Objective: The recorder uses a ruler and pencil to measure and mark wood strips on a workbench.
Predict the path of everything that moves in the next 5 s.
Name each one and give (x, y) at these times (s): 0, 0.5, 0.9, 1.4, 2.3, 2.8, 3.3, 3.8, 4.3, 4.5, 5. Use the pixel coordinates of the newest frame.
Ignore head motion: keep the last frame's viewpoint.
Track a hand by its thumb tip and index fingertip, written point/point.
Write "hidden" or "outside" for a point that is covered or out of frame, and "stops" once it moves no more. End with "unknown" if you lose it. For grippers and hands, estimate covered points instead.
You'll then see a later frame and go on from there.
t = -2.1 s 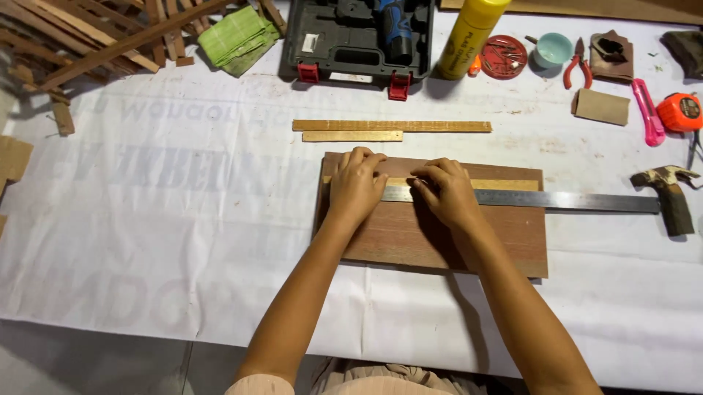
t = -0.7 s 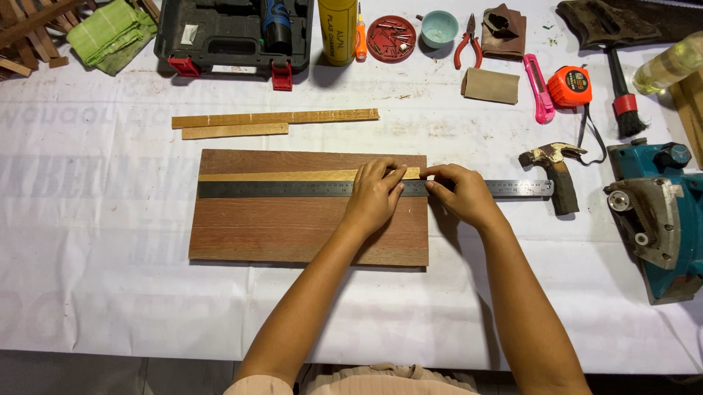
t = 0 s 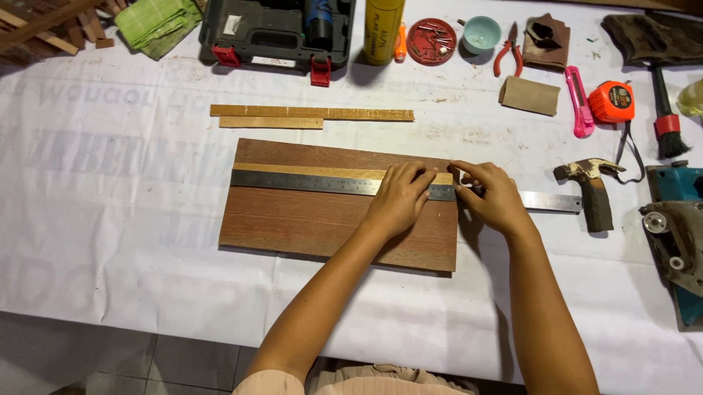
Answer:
light wood strip: (343, 173) (348, 175) (348, 175) (346, 178) (335, 177) (331, 175) (324, 172) stops
small white chalk piece: (464, 181) (354, 170) hidden hidden hidden hidden hidden (433, 106) hidden hidden hidden
left hand: (430, 192)/(435, 170) (330, 172)/(328, 168) (237, 167)/(237, 160) (228, 166)/(231, 151) (228, 177)/(234, 155) (243, 191)/(244, 162) (309, 168)/(310, 142) (412, 109)/(415, 96) (430, 71)/(430, 66) (430, 75)/(428, 67) (429, 69)/(429, 65)
right hand: (456, 189)/(451, 165) (353, 175)/(353, 167) (275, 168)/(272, 162) (245, 168)/(244, 161) (247, 172)/(246, 163) (260, 196)/(249, 165) (314, 168)/(314, 146) (431, 110)/(432, 99) (443, 59)/(447, 52) (441, 60)/(443, 51) (437, 57)/(440, 52)

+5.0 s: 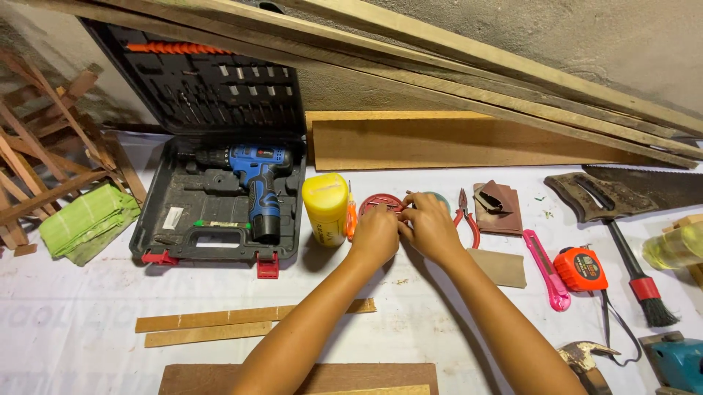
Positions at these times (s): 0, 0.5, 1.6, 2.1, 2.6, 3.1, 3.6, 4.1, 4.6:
small white chalk piece: hidden (409, 253) outside (417, 392) outside outside outside outside (225, 389)
left hand: (392, 229)/(391, 224) (408, 261)/(406, 249) outside/(373, 383) outside/(375, 387) outside/(326, 389) outside outside outside/(201, 393) outside/(199, 390)
right hand: (398, 225)/(401, 218) (412, 255)/(413, 240) outside/(410, 386) outside/(415, 379) outside/(347, 392) outside outside outside outside/(227, 383)

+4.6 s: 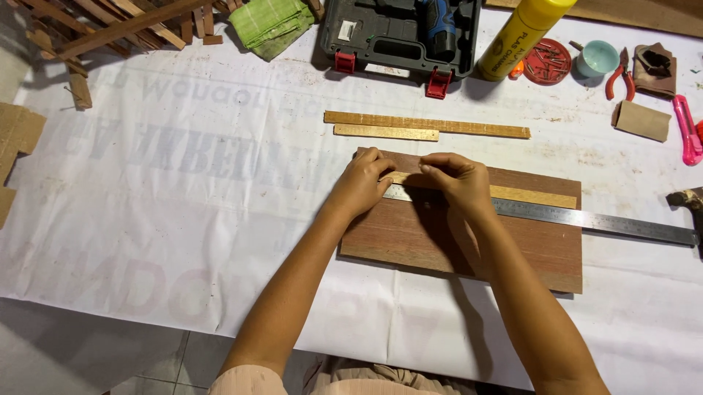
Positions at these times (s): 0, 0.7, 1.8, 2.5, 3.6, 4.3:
small white chalk piece: (422, 165) (459, 181) (456, 177) (537, 184) (500, 188) (582, 187)
left hand: (391, 179)/(393, 168) (438, 177)/(440, 169) (449, 185)/(447, 176) (499, 185)/(496, 180) (497, 188)/(494, 181) (533, 194)/(531, 185)
right hand: (425, 170)/(422, 161) (466, 186)/(463, 178) (465, 182)/(462, 175) (539, 190)/(535, 181) (500, 199)/(500, 192) (583, 190)/(581, 181)

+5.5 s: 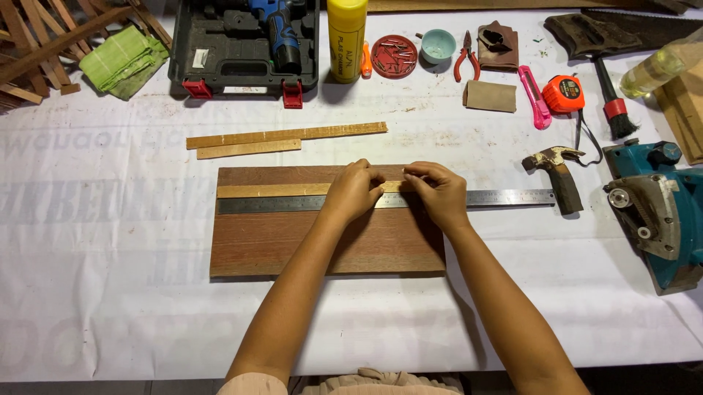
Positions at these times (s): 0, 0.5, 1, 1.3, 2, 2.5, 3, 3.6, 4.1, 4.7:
long steel ruler: (387, 201) (387, 201) (387, 201) (387, 201) (383, 202) (377, 236) (374, 212) (390, 167) (381, 189) (407, 180)
small white chalk piece: (406, 173) (440, 176) (416, 180) (413, 182) (436, 175) (452, 171) (440, 144) (403, 158) (398, 143) (406, 144)
left hand: (383, 191)/(381, 182) (411, 181)/(411, 171) (414, 183)/(410, 176) (415, 186)/(410, 180) (414, 190)/(411, 181) (423, 217)/(409, 206) (408, 209)/(402, 203) (394, 148)/(389, 131) (387, 174)/(387, 158) (407, 178)/(397, 141)
right hand: (408, 177)/(407, 170) (442, 179)/(440, 171) (421, 190)/(418, 179) (419, 191)/(417, 182) (455, 174)/(455, 155) (450, 173)/(455, 154) (436, 148)/(438, 133) (405, 162)/(403, 147) (399, 148)/(400, 131) (407, 146)/(413, 126)

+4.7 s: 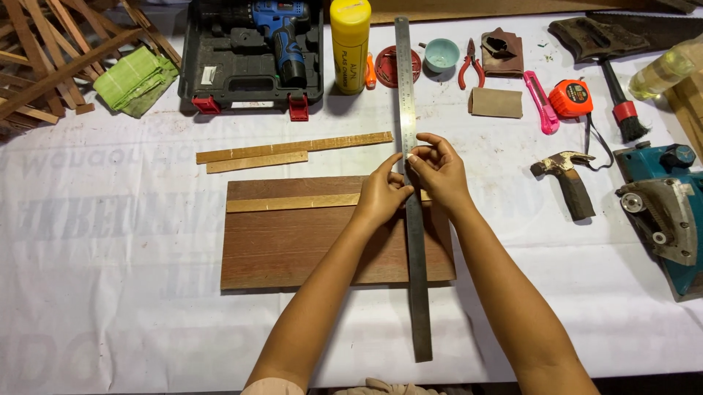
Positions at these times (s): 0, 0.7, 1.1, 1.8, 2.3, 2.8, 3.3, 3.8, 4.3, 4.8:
long steel ruler: (412, 192) (418, 195) (416, 198) (420, 196) (422, 195) (423, 195) (422, 197) (401, 200) (380, 198) (385, 198)
small white chalk piece: (410, 156) (417, 161) (417, 158) (433, 186) (431, 186) (431, 192) (444, 169) (441, 193) (418, 197) (395, 202)
left hand: (412, 190)/(401, 152) (421, 195)/(409, 164) (424, 196)/(411, 165) (424, 196)/(416, 167) (426, 194)/(416, 167) (427, 196)/(416, 169) (427, 197)/(415, 169) (400, 192)/(395, 156) (379, 189)/(378, 161) (377, 207)/(392, 181)
right hand: (411, 158)/(417, 137) (417, 162)/(424, 138) (419, 160)/(423, 135) (439, 187)/(435, 179) (438, 190)/(434, 182) (437, 199)/(432, 190) (445, 170)/(444, 162) (445, 196)/(438, 186) (406, 208)/(401, 197) (402, 210)/(399, 199)

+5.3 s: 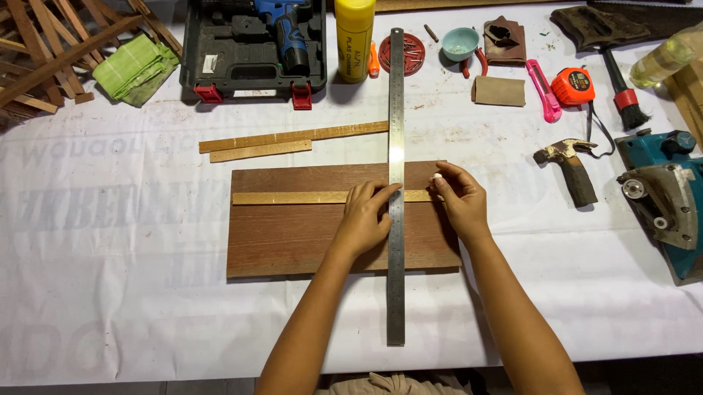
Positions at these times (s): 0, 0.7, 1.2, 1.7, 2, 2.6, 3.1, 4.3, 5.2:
long steel ruler: (397, 190) (391, 181) (390, 179) (387, 179) (387, 180) (385, 180) (384, 182) (379, 184) (385, 175)
light wood strip: (336, 197) (336, 197) (336, 197) (336, 197) (336, 197) (336, 197) (336, 197) (335, 193) (362, 191)
small white chalk piece: (437, 177) (408, 162) (407, 160) (405, 158) (405, 157) (396, 192) (392, 198) hidden hidden
left hand: (386, 217)/(398, 185) (396, 219)/(390, 187) (396, 222)/(389, 187) (380, 214)/(385, 187) (382, 215)/(387, 187) (388, 216)/(385, 188) (386, 217)/(384, 188) (355, 198)/(354, 186) (358, 199)/(357, 186)
right hand: (436, 180)/(436, 166) (407, 164)/(410, 147) (406, 161)/(409, 145) (406, 158)/(407, 142) (406, 159)/(408, 142) (402, 200)/(399, 190) (397, 203)/(394, 194) (371, 217)/(394, 212) (378, 210)/(399, 206)

